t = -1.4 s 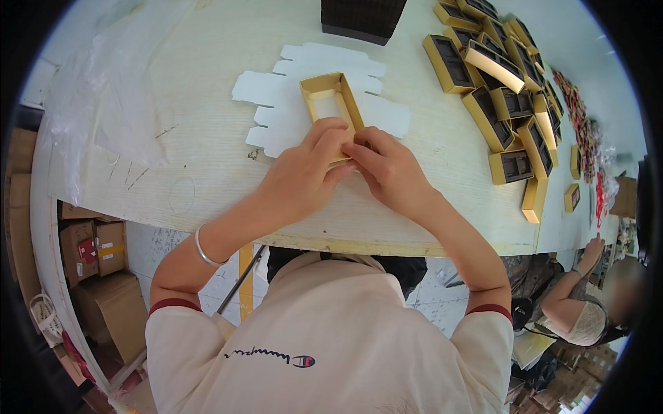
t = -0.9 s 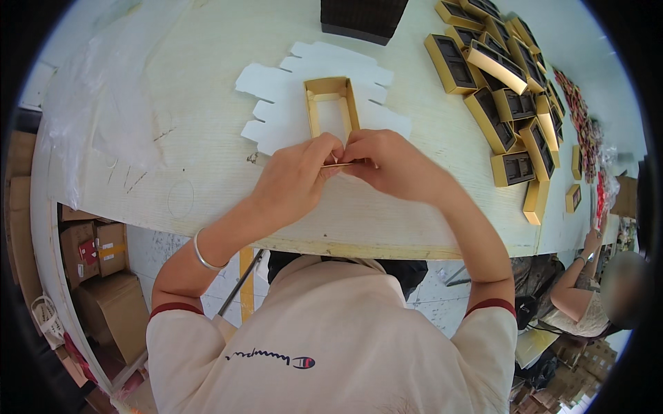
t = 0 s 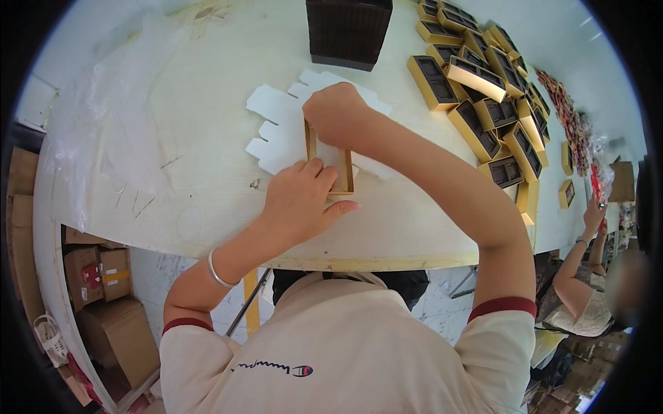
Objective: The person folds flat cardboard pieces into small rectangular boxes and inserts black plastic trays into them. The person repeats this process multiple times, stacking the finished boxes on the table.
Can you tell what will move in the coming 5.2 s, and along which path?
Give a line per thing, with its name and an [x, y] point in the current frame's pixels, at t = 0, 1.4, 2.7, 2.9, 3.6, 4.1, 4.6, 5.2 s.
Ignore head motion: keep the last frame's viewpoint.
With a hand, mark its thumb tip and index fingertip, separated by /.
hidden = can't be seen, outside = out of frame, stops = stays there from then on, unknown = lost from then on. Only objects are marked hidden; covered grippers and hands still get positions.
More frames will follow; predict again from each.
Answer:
gold cardboard box: [329, 153] [336, 165] [336, 173] [328, 171] [321, 180] [375, 150] [481, 54] [481, 54]
black plastic tray: hidden [372, 116] [337, 170] [330, 168] [324, 174] [378, 143] [485, 49] [485, 49]
gold cardboard box: [290, 129] [290, 129] [290, 129] [290, 129] [290, 129] [290, 129] [329, 144] [349, 169]
stack of flat white cardboard blanks: [307, 129] [307, 129] [307, 129] [307, 129] [307, 129] [307, 129] [326, 148] [345, 162]
left hand: [349, 207]/[324, 190] [303, 190]/[305, 133] [341, 211]/[350, 142] [342, 208]/[346, 147] [342, 213]/[346, 146] [314, 213]/[320, 140] [320, 229]/[326, 164] [325, 221]/[327, 188]
right hand: [323, 126]/[330, 126] [406, 78]/[401, 79] [377, 195]/[362, 180] [375, 192]/[367, 178] [351, 262]/[351, 186] [411, 185]/[416, 135] [431, 116]/[441, 83] [378, 216]/[384, 189]

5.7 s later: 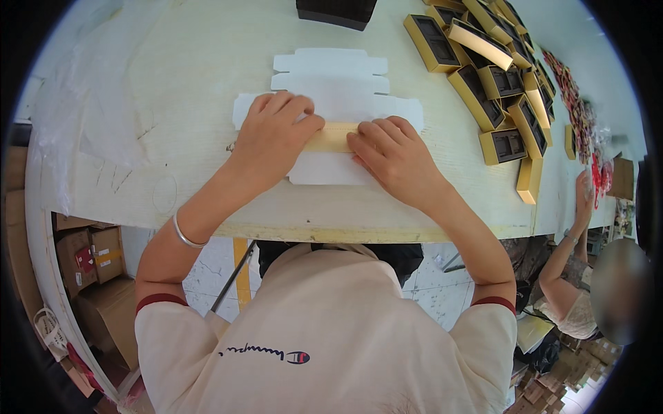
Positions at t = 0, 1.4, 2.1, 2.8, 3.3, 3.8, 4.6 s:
gold cardboard box: [329, 116] [325, 115] [327, 126] [321, 112] [319, 132] [334, 124] [326, 117]
left hand: [312, 132]/[314, 124] [290, 111]/[294, 106] [312, 163]/[322, 126] [306, 140]/[305, 132] [292, 116]/[318, 99] [304, 177]/[322, 149] [328, 156]/[322, 154]
right hand: [364, 154]/[359, 139] [382, 187]/[383, 159] [338, 132]/[344, 132] [347, 130]/[347, 129] [341, 169]/[329, 150] [357, 166]/[363, 150] [355, 182]/[344, 157]

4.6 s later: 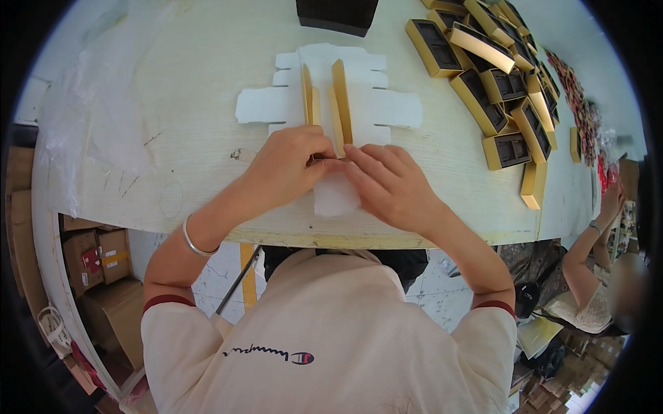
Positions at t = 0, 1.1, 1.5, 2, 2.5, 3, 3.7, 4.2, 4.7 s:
gold cardboard box: [327, 124] [339, 128] [325, 121] [324, 125] [310, 123] [320, 112] [321, 114] [315, 115] [332, 106]
left hand: [330, 162]/[325, 160] [296, 154]/[305, 138] [317, 174]/[323, 149] [319, 175]/[315, 157] [317, 173]/[314, 167] [320, 153]/[323, 126] [319, 163]/[318, 151] [312, 167]/[295, 158] [303, 140]/[314, 90]
right hand: [357, 188]/[345, 163] [379, 118]/[376, 107] [372, 165]/[354, 141] [357, 170]/[359, 160] [358, 200]/[337, 173] [338, 148]/[344, 131] [350, 164]/[334, 152] [347, 151]/[330, 129] outside

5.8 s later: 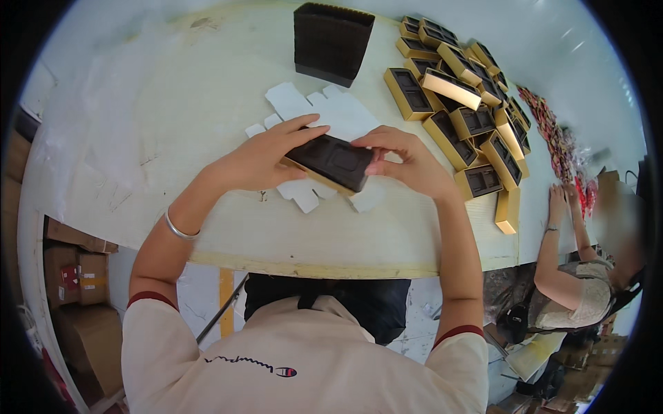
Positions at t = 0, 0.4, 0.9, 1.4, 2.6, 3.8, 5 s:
gold cardboard box: [325, 168] [317, 166] [315, 171] [307, 173] [297, 166] hidden hidden
black plastic tray: [329, 158] [317, 159] [316, 167] [306, 169] [299, 159] hidden hidden
gold cardboard box: [326, 119] [326, 119] [326, 119] [326, 119] [326, 119] [323, 146] [323, 142]
stack of flat white cardboard blanks: [317, 145] [317, 145] [317, 145] [317, 145] [317, 145] [319, 151] [325, 107]
left hand: [305, 180]/[326, 129] [321, 188]/[334, 134] [309, 201]/[329, 142] [294, 189]/[322, 148] [286, 127]/[294, 110] [300, 170]/[293, 137] [309, 168]/[311, 150]
right hand: [363, 169]/[354, 142] [354, 171]/[332, 151] [356, 179]/[336, 159] [346, 175]/[327, 157] [314, 203]/[322, 148] [374, 189]/[356, 155] [349, 176]/[345, 161]

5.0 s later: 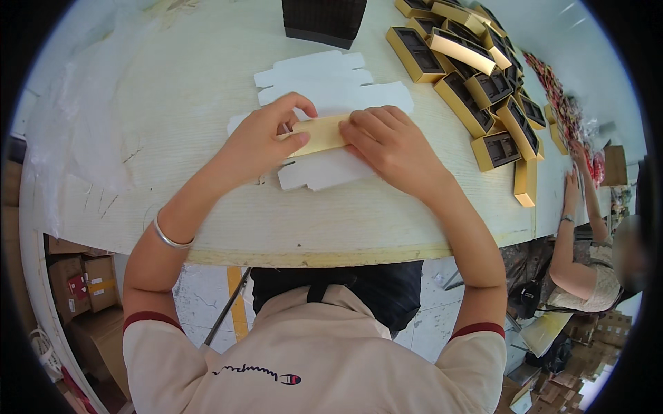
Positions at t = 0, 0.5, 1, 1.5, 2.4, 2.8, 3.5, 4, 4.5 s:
gold cardboard box: [323, 112] [321, 101] [298, 62] [324, 152] [319, 116] [317, 113] [336, 136] [338, 133] [331, 120]
left hand: [310, 143]/[310, 121] [308, 118]/[301, 121] [305, 100]/[308, 93] [308, 137]/[305, 126] [317, 155]/[309, 147] [310, 127]/[299, 128] [311, 147]/[327, 100] [312, 172]/[326, 159] [333, 169]/[335, 155]
right hand: [357, 149]/[351, 132] [341, 122]/[341, 120] [307, 133]/[308, 114] [392, 178]/[376, 159] [347, 160]/[348, 152] [332, 129]/[330, 126] [385, 147]/[372, 135] [352, 182]/[358, 171] [342, 167]/[347, 150]

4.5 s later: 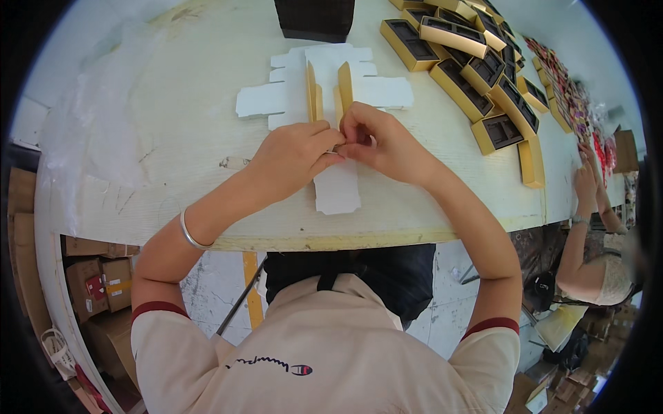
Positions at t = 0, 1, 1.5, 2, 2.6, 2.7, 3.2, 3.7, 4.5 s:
gold cardboard box: [330, 112] [327, 106] [337, 120] [338, 129] [328, 112] [327, 115] [324, 111] [325, 107] [323, 104]
left hand: [333, 157]/[335, 143] [329, 135]/[331, 112] [300, 151]/[309, 137] [314, 177]/[312, 153] [330, 156]/[332, 147] [323, 160]/[325, 152] [323, 137]/[328, 132] [333, 132]/[328, 114] [320, 153]/[310, 141]
right hand: [342, 155]/[346, 138] [348, 148]/[346, 136] [383, 124]/[373, 103] [389, 146]/[361, 124] [342, 158]/[343, 136] [349, 175]/[339, 141] [343, 156]/[338, 139] [346, 148]/[341, 134] [336, 150]/[333, 146]

